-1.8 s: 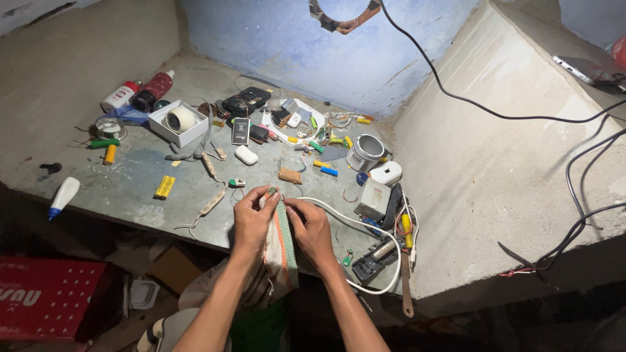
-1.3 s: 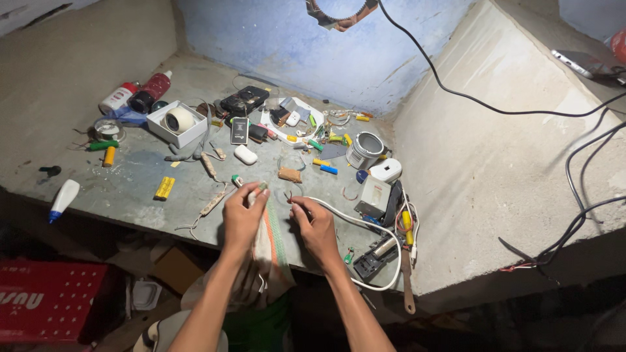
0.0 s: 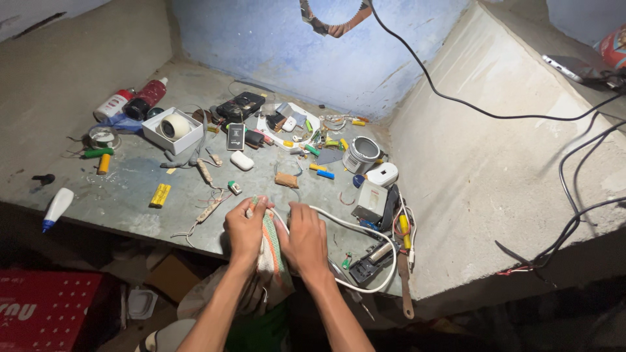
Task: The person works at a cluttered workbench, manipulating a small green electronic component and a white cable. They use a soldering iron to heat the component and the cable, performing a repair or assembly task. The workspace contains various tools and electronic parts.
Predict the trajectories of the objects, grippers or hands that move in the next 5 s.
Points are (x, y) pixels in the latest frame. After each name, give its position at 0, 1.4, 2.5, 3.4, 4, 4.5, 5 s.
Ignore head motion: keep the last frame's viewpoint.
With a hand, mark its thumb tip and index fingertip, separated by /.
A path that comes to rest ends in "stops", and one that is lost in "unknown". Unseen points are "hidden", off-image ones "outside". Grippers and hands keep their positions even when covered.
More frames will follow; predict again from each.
wooden-handled metal file: hidden (347, 205) (297, 195) (294, 196) (280, 208) (275, 206) (273, 206)
white cable with thin metal tip: (387, 239) (336, 196) (285, 256) (262, 288) (250, 298) stops
cloth with green and orange stripes: (271, 252) (286, 267) stops
left hand: (264, 198)/(269, 201) (280, 201)/(270, 182) (301, 205)/(306, 207) (301, 208)/(300, 210) (298, 214)/(277, 220) (304, 218)/(292, 219) (303, 219)/(287, 217)
right hand: (276, 223)/(291, 204) (339, 154)/(344, 153) (323, 203)/(313, 197) (315, 233)/(315, 232) (322, 228)/(315, 234) (318, 231)/(310, 232) (310, 244)/(306, 237)

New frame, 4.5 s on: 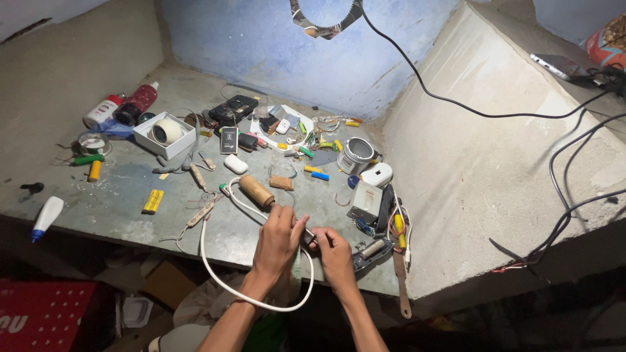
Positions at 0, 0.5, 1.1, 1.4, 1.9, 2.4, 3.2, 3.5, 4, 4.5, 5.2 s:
wooden-handled metal file: (275, 208) (273, 208) (278, 208) (277, 207) (277, 208) (275, 208) (275, 211) (277, 210) (287, 209) stops
left hand: (305, 219)/(292, 220) (304, 221)/(288, 218) (300, 245)/(305, 231) (289, 224)/(292, 206) (300, 244)/(302, 229) (294, 230)/(297, 216) (288, 234)/(295, 220) (287, 233)/(295, 217) (293, 233)/(301, 219) (290, 232)/(299, 218) (298, 224)/(297, 215)
right hand: (318, 232)/(310, 233) (311, 245)/(306, 238) (310, 241)/(309, 233) (309, 242)/(308, 234) (310, 240)/(308, 232) (310, 242)/(307, 234) (316, 247)/(307, 240) (317, 245)/(310, 236) (316, 245)/(312, 239) (316, 245)/(312, 244) (313, 245)/(308, 246)

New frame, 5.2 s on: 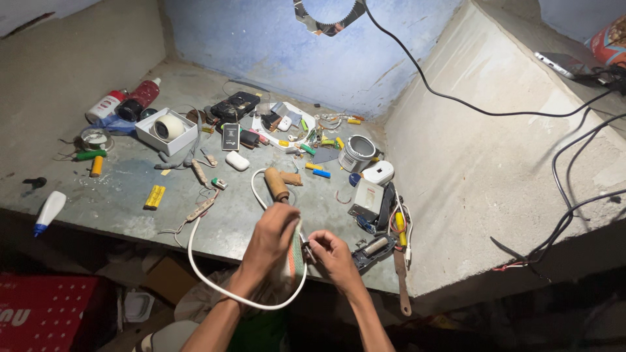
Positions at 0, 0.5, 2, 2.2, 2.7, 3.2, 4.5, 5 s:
left hand: (296, 221)/(295, 212) (295, 227)/(294, 219) (290, 237)/(291, 228) (285, 229)/(285, 222) (292, 232)/(293, 225) (295, 237)/(298, 228) (299, 237)/(300, 228) (296, 231)/(297, 222)
right hand: (311, 242)/(307, 243) (308, 241)/(306, 241) (293, 265)/(295, 240) (295, 261)/(295, 240) (303, 254)/(305, 234) (305, 248)/(311, 235) (308, 246)/(313, 242) (309, 245)/(313, 241)

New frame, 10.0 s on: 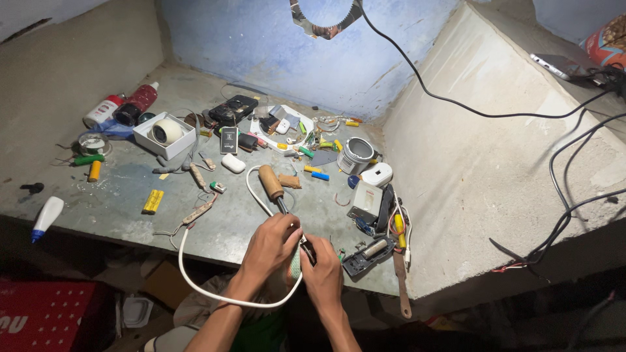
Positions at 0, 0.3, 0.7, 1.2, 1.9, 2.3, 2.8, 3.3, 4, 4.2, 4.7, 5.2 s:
left hand: (299, 232)/(295, 225) (299, 235)/(297, 226) (299, 236)/(300, 229) (291, 224)/(291, 217) (286, 219)/(284, 212) (298, 235)/(297, 230) (298, 232)/(298, 226) (294, 227)/(293, 223) (294, 228)/(292, 225) (298, 239)/(294, 233) (294, 229)/(292, 225) (296, 230)/(293, 226)

